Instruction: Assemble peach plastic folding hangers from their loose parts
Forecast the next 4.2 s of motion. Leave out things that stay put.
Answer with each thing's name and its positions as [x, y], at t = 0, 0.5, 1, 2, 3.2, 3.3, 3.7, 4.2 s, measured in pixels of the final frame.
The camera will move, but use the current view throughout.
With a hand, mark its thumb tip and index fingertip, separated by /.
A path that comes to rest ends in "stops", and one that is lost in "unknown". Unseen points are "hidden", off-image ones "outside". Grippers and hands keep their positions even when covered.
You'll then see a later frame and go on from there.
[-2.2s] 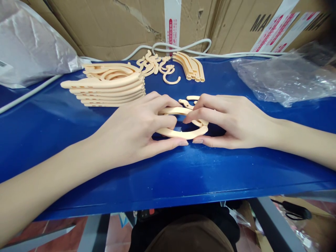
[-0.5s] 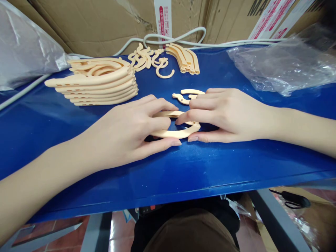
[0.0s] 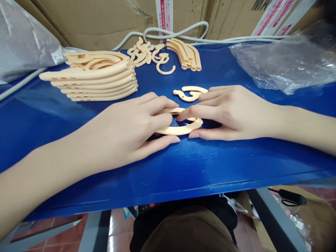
left hand: [177, 138]/[169, 135] [178, 136]/[169, 133] [180, 138]/[170, 133] [174, 136]/[166, 134] [176, 136]/[170, 130] stops

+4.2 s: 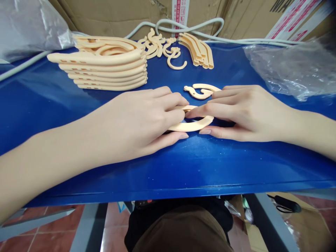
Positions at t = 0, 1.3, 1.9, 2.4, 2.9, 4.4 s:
left hand: [186, 132]/[177, 124] [187, 126]/[178, 124] [183, 122]/[177, 123] stops

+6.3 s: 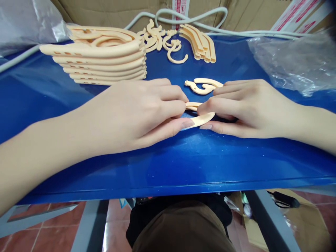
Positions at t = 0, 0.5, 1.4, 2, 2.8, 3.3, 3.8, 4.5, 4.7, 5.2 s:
peach folding hanger body: [193, 115] [188, 114] [188, 112] [207, 74] [201, 53] [195, 41] [211, 13] [200, 34] [198, 39] [198, 36]
peach curved clip lever: [203, 88] [203, 88] [203, 88] [203, 88] [203, 88] [204, 106] [199, 102] stops
peach curved clip lever: hidden hidden hidden [244, 91] [244, 91] [216, 123] [215, 126] [201, 131] [205, 115] [189, 90]
left hand: [192, 118]/[181, 124] [189, 125]/[164, 126] [197, 123]/[166, 123] [170, 52]/[179, 65] [177, 104]/[185, 97] [179, 108]/[184, 102] [177, 104]/[190, 102] [182, 102]/[183, 110] [174, 93]/[176, 102] [164, 88]/[166, 95]
right hand: [202, 128]/[202, 122] [207, 121]/[199, 119] [202, 133]/[193, 116] [221, 101]/[217, 90] [226, 64]/[224, 80] [232, 59]/[221, 85] [260, 25]/[224, 72] [247, 42]/[220, 82] [244, 46]/[219, 84] [236, 44]/[219, 82]

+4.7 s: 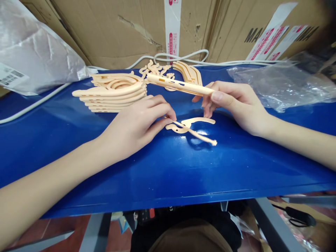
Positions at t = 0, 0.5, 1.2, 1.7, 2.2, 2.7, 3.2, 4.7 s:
peach folding hanger body: [182, 85] [181, 84] [199, 56] [187, 91] [188, 96] [188, 113] [194, 113] [194, 114]
peach curved clip lever: [189, 124] [189, 124] [189, 124] [189, 124] [189, 124] [187, 131] [186, 134] [186, 136]
peach curved clip lever: [195, 134] [182, 112] [189, 118] stops
left hand: [169, 118]/[171, 124] [161, 113]/[164, 117] [177, 131]/[182, 133] [169, 129]/[180, 133] [185, 144]/[179, 135] [176, 142]/[174, 148] [185, 145]/[184, 138] [182, 142]/[180, 143]
right hand: [208, 94]/[203, 110] [203, 93]/[203, 108] [216, 71]/[212, 90] [196, 110]/[193, 107] [195, 117]/[195, 110] [194, 121]/[190, 114] [195, 121]/[189, 119] [200, 116]/[191, 114]

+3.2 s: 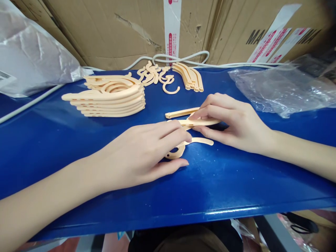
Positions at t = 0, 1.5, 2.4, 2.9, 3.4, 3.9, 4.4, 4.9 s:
peach folding hanger body: [195, 119] [195, 121] [216, 129] [209, 132] [208, 132] [214, 114] stops
peach curved clip lever: [187, 143] [187, 145] [177, 134] [172, 144] [172, 134] [176, 130] [176, 135] [178, 136]
left hand: [186, 155]/[185, 147] [182, 151]/[180, 152] [168, 132]/[174, 134] [184, 150]/[176, 138] [174, 139]/[171, 136] [172, 134]/[168, 141] [174, 139]/[168, 144] [170, 135]/[176, 138]
right hand: [196, 127]/[189, 125] [202, 124]/[192, 120] [201, 124]/[229, 128] [197, 135]/[200, 138] [198, 154]/[192, 142] [199, 143]/[189, 134] [200, 143]/[189, 133] [199, 145]/[190, 136]

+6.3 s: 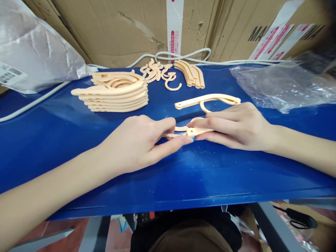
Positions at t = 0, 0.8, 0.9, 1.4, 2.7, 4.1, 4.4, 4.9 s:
peach folding hanger body: [211, 112] [211, 112] [211, 111] [213, 105] [211, 108] [209, 115] stops
peach curved clip lever: [172, 136] [183, 129] [183, 129] [179, 127] [181, 126] [179, 133] stops
left hand: [189, 136]/[165, 141] [182, 132]/[176, 133] [181, 133]/[177, 133] [184, 133]/[176, 134] [181, 130]/[176, 132] [185, 137]/[172, 134] stops
right hand: [200, 140]/[187, 126] [199, 136]/[184, 125] [199, 136]/[185, 124] [199, 132]/[187, 124] [198, 136]/[188, 126] [198, 132]/[185, 125] stops

